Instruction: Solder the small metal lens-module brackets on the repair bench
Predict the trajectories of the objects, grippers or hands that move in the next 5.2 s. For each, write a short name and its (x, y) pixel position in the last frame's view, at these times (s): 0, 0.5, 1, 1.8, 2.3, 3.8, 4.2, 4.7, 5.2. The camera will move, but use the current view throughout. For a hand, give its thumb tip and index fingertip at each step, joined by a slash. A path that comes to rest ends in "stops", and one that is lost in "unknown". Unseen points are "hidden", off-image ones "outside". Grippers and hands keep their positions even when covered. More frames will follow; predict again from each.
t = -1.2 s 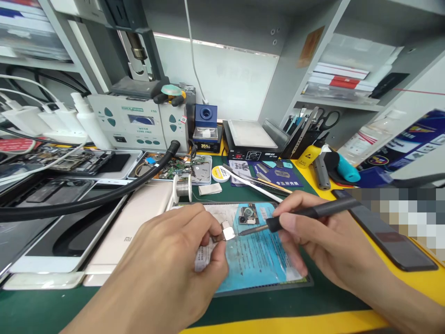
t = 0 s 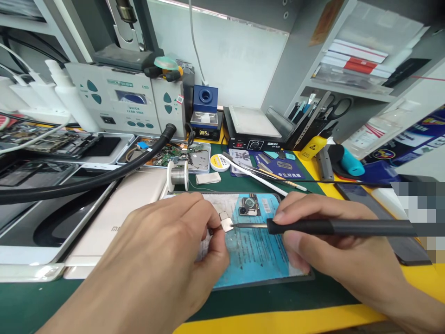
black soldering iron: (316, 227) (318, 228) (323, 235) (320, 228) (317, 223) (303, 207) stops
right hand: (276, 231)/(278, 228) (282, 234)/(278, 230) (291, 237)/(278, 239) (285, 232)/(281, 231) (280, 225)/(279, 223) (270, 204)/(274, 212) (275, 203)/(274, 208) (275, 206)/(275, 209) (279, 205)/(277, 208)

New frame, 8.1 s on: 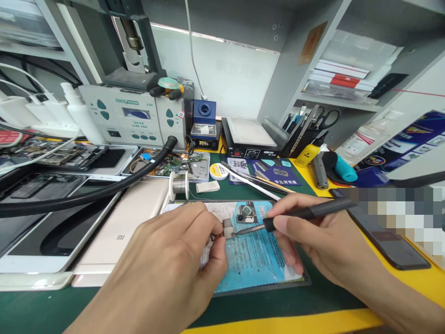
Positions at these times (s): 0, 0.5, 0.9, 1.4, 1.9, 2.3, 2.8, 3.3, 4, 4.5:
black soldering iron: (298, 215) (297, 214) (297, 214) (296, 213) (298, 213) (298, 215) (298, 216) (306, 228) (305, 230) (307, 232)
right hand: (266, 216)/(269, 220) (267, 215)/(270, 220) (267, 214)/(269, 218) (268, 213)/(268, 216) (269, 213)/(272, 219) (267, 215)/(270, 220) (270, 213)/(272, 216) (268, 230)/(274, 226) (270, 233)/(271, 232) (273, 234)/(273, 233)

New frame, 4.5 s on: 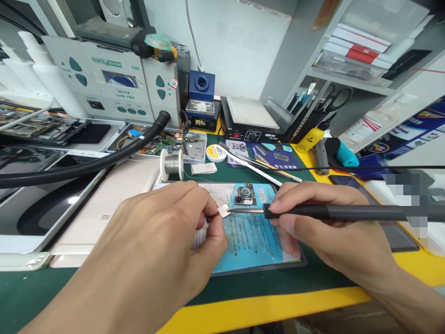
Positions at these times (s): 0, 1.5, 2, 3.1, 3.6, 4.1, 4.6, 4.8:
black soldering iron: (313, 212) (309, 194) (308, 192) (309, 193) (309, 192) (306, 192) (305, 192) (301, 195)
right hand: (274, 216)/(276, 214) (268, 188)/(275, 199) (266, 188)/(275, 201) (267, 191)/(275, 201) (265, 190)/(272, 200) (267, 191)/(273, 199) stops

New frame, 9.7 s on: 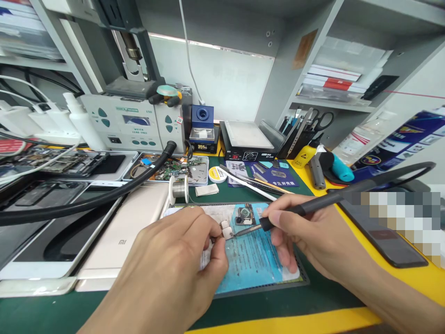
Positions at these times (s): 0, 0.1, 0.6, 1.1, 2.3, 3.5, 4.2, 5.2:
black soldering iron: (291, 213) (291, 214) (290, 214) (295, 208) (300, 192) (281, 205) (281, 210) (276, 195)
left hand: (212, 240)/(215, 246) (213, 239)/(216, 244) (212, 237)/(215, 244) (213, 236)/(215, 242) (196, 188)/(195, 198) (196, 199)/(193, 213) (193, 203)/(188, 220) (195, 196)/(204, 203)
right hand: (262, 212)/(268, 221) (261, 213)/(268, 222) (262, 212)/(267, 221) (267, 205)/(273, 217) (251, 196)/(256, 200) (244, 207)/(246, 205) (244, 206)/(245, 208) (249, 194)/(256, 201)

